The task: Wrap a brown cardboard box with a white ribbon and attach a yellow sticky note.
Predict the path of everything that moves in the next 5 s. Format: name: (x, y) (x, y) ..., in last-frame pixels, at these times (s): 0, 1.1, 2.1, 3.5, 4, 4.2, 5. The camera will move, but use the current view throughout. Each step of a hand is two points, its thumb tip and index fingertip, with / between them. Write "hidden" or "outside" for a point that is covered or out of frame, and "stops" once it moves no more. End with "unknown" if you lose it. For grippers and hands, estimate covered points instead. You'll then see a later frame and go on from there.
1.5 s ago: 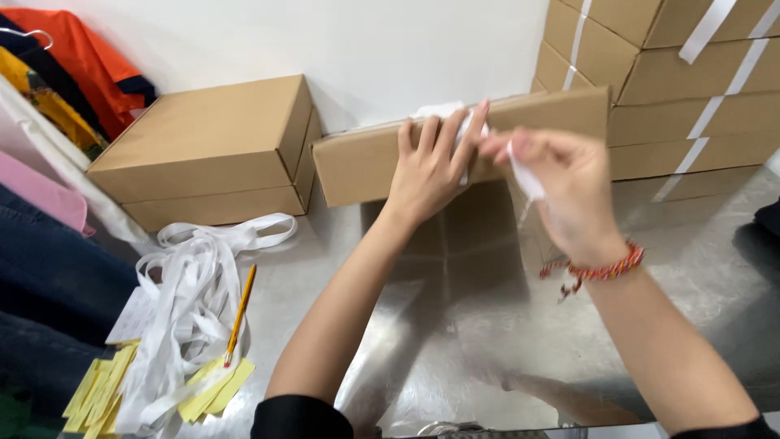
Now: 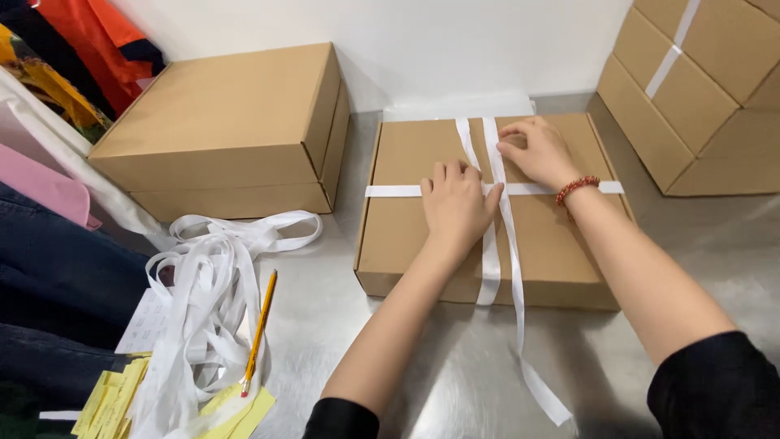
brown cardboard box: (494, 210) (494, 210) (494, 210) (514, 204) (517, 208) (503, 197) (503, 197)
white ribbon: (497, 195) (496, 191) (498, 179) (497, 193) (497, 193) (497, 193) (488, 183)
left hand: (500, 192)/(478, 179) (471, 131)/(464, 118) (447, 80)/(435, 80) (380, 220)/(372, 203) (413, 217)/(409, 196) (506, 244)/(472, 227) (497, 268)/(488, 267)
right hand: (499, 152)/(501, 138) (491, 159)/(490, 147) (490, 159)/(487, 148) (635, 221)/(631, 193) (637, 212)/(644, 171) (570, 178)/(561, 153) (481, 115)/(476, 113)

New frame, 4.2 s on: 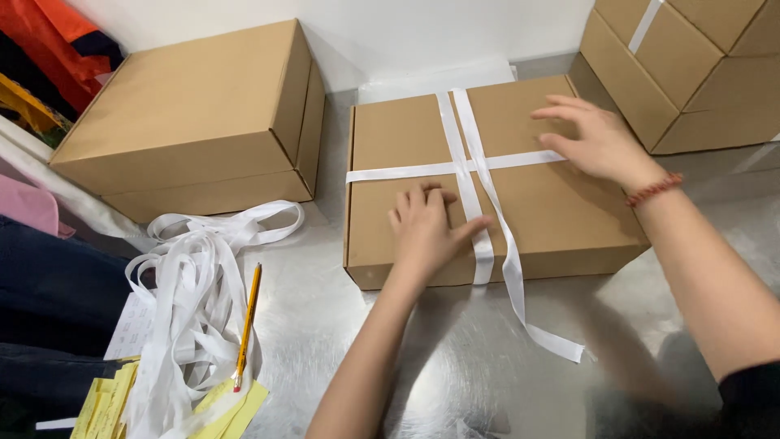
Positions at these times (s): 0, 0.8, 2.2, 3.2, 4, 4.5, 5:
white ribbon: (470, 166) (464, 155) (462, 155) (477, 175) (482, 149) (464, 132) (462, 137)
left hand: (485, 216)/(451, 202) (477, 242)/(468, 242) (468, 198)/(447, 183) (491, 188)/(482, 190) (489, 86)/(492, 77) (444, 108)/(446, 110) (451, 115)/(450, 115)
right hand: (547, 143)/(538, 118) (455, 85)/(450, 82) (469, 112)/(460, 113) (526, 285)/(504, 254) (508, 140)/(502, 148) (490, 66)/(487, 66) (482, 91)/(488, 98)

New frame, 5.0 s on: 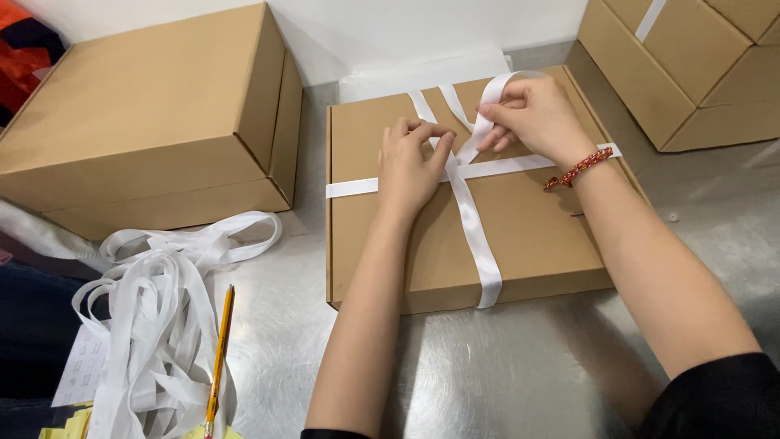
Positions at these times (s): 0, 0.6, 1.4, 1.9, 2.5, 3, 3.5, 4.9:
white ribbon: (461, 165) (464, 165) (474, 169) (471, 172) (479, 174) (497, 188) (476, 162) (490, 198)
left hand: (448, 138)/(446, 137) (458, 145)/(452, 147) (484, 187)/(475, 183) (454, 144)/(453, 147) (445, 150)/(441, 149) (441, 166)/(427, 149) (420, 163)/(418, 153) (419, 168)/(419, 161)
right hand: (483, 112)/(490, 120) (483, 114)/(482, 111) (490, 143)/(490, 112) (492, 195)/(481, 172) (566, 266)/(558, 258) (584, 370)/(575, 368) (466, 138)/(467, 136) (539, 267)/(509, 252)

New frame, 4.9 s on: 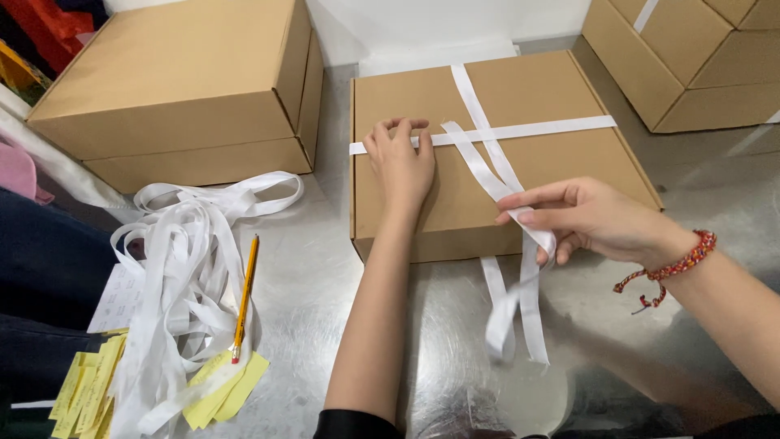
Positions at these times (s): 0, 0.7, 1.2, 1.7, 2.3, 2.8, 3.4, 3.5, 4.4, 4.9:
white ribbon: (487, 159) (500, 166) (488, 149) (479, 146) (477, 137) (484, 130) (493, 127) (494, 127) (495, 122) (495, 132)
left hand: (424, 138)/(424, 132) (457, 143)/(431, 114) (452, 120)/(436, 101) (461, 114)/(447, 113) (467, 90)/(460, 92) (479, 72)/(461, 45) (545, 182)/(492, 142) (545, 184)/(493, 146) (514, 146)/(511, 145) (512, 129)/(502, 146)
right hand: (529, 218)/(503, 209) (542, 243)/(507, 225) (503, 183)/(483, 172) (492, 127)/(491, 104) (477, 35)/(476, 38) (471, 51)/(478, 64) (476, 38)/(469, 41) (471, 43)/(466, 43) (493, 47)/(483, 61) (493, 50)/(483, 65)

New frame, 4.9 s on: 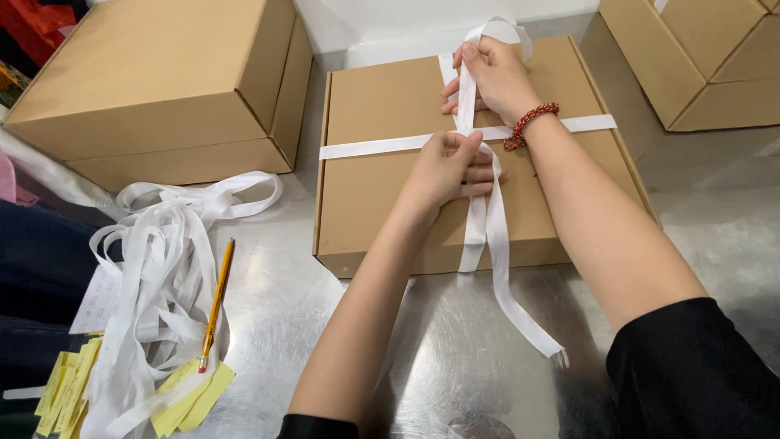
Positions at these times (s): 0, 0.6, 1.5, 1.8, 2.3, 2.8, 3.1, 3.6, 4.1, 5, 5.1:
white ribbon: (469, 137) (468, 134) (457, 138) (454, 135) (460, 146) (461, 145) (456, 146) (457, 147) (458, 150) (452, 170) (457, 174)
left hand: (482, 136)/(476, 153) (481, 147)/(466, 134) (455, 164)/(452, 129) (437, 164)/(455, 133) (451, 155)/(449, 165) (455, 148)/(447, 163) (437, 164)/(453, 161) (432, 170)/(460, 160) (444, 163)/(456, 158) (434, 177)/(418, 185) (433, 179)/(419, 186)
right hand: (466, 45)/(457, 62) (460, 44)/(452, 62) (479, 38)/(467, 53) (482, 42)/(469, 57) (647, 59)/(637, 75) (547, 93)/(557, 114) (482, 125)/(498, 131) (488, 145)/(492, 134) (474, 108)/(505, 127) (516, 146)/(528, 166) (526, 152)/(533, 175)

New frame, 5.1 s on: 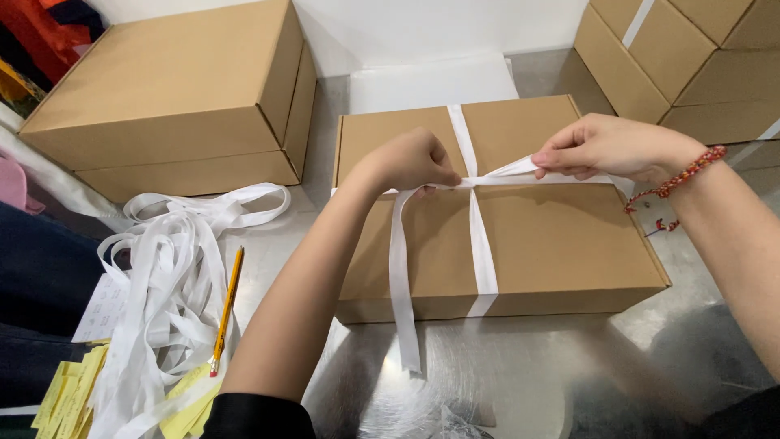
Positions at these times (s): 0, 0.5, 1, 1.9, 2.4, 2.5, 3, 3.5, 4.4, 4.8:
left hand: (450, 186)/(437, 192) (457, 190)/(446, 196) (473, 128)/(463, 153) (474, 157)/(475, 158) (477, 175)/(490, 161) (478, 175)/(490, 166) (486, 167)/(494, 161) (481, 165)/(490, 159) (465, 185)/(485, 181) (475, 182)/(483, 165)
right hand: (537, 163)/(543, 184) (516, 188)/(530, 211) (531, 102)/(534, 135) (486, 164)/(474, 166) (483, 168)/(462, 156) (484, 169)/(464, 158) (488, 175)/(471, 157) (492, 177)/(496, 149) (498, 159)/(498, 136) (505, 157)/(488, 154)

